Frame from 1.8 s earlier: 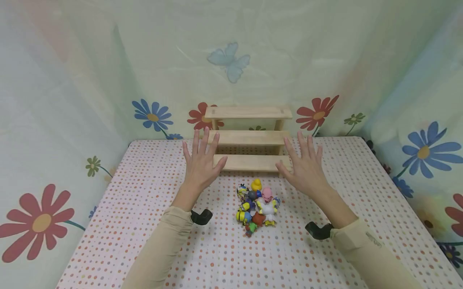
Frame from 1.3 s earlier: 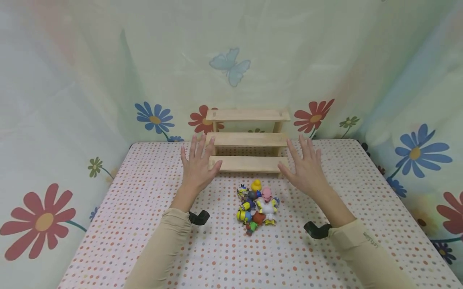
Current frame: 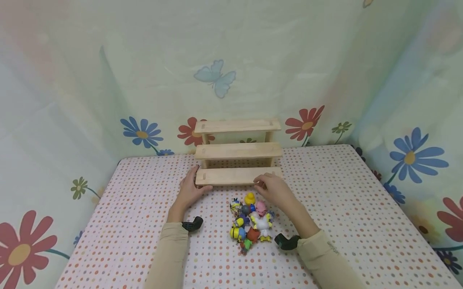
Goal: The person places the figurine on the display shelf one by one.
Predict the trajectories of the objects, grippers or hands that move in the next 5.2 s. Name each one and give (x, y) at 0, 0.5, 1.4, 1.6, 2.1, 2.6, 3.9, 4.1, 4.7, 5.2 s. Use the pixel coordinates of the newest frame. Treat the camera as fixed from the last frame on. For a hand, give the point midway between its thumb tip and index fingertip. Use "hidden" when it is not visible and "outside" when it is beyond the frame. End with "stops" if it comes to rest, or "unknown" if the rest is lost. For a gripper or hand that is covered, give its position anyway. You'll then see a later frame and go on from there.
yellow rubber duck figurine: (250, 198) (249, 198) (250, 196) (253, 191) (270, 174) (271, 173) stops
right hand: (264, 186) (258, 195) (261, 194) (264, 190) (280, 174) (283, 172) (280, 173) (273, 188) (266, 208) (265, 208)

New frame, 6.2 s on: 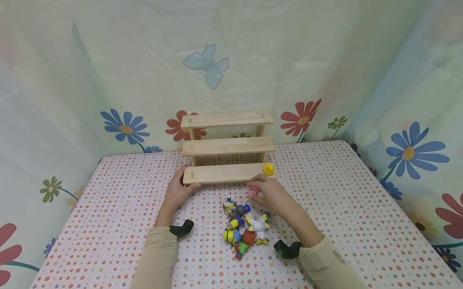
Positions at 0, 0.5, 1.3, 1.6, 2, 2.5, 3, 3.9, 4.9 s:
pink pig figurine: (253, 192) (255, 177) (257, 172) stops
right hand: (258, 191) (262, 178) (264, 177) (265, 176) (266, 176) (268, 174) (268, 174) (289, 163) (249, 209)

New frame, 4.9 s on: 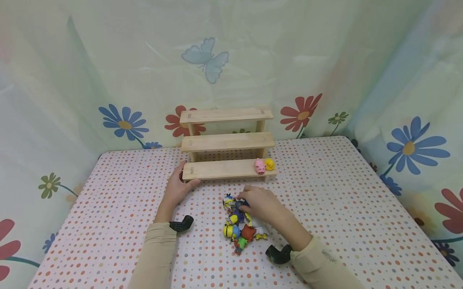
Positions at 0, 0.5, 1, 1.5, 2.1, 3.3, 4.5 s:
dark gray and blue cat figurine: (242, 205) (243, 204) (245, 197) (246, 189) (249, 190) (249, 163) (248, 163)
right hand: (249, 205) (250, 206) (253, 198) (251, 190) (252, 194) (256, 163) (256, 161)

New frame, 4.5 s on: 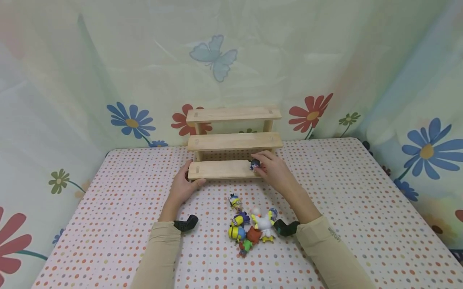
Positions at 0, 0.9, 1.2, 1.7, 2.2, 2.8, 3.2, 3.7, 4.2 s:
right hand: (263, 162) (264, 162) (258, 165) (240, 195) (241, 200) (244, 198) (246, 200) (247, 195) (243, 195)

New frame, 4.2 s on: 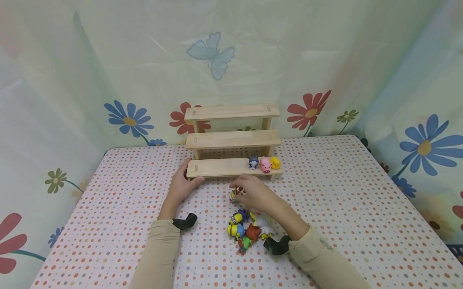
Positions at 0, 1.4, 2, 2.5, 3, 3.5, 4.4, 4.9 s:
small yellow and white multicolored figurine: (237, 193) (241, 167) stops
right hand: (241, 193) (252, 164) stops

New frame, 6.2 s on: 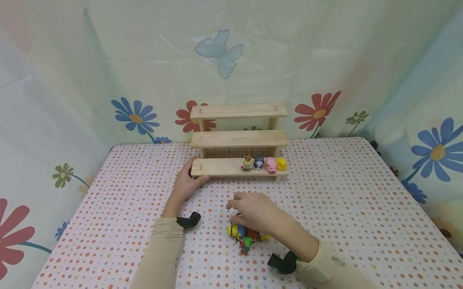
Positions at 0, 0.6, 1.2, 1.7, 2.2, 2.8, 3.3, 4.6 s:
yellow minion figurine in blue overalls: (236, 230) (232, 231) (233, 225) (247, 187) (258, 172) (269, 157) (291, 143) (278, 130)
right hand: (240, 214) (238, 232) (241, 225) (254, 184) (270, 168) (281, 157) (299, 141) (288, 128)

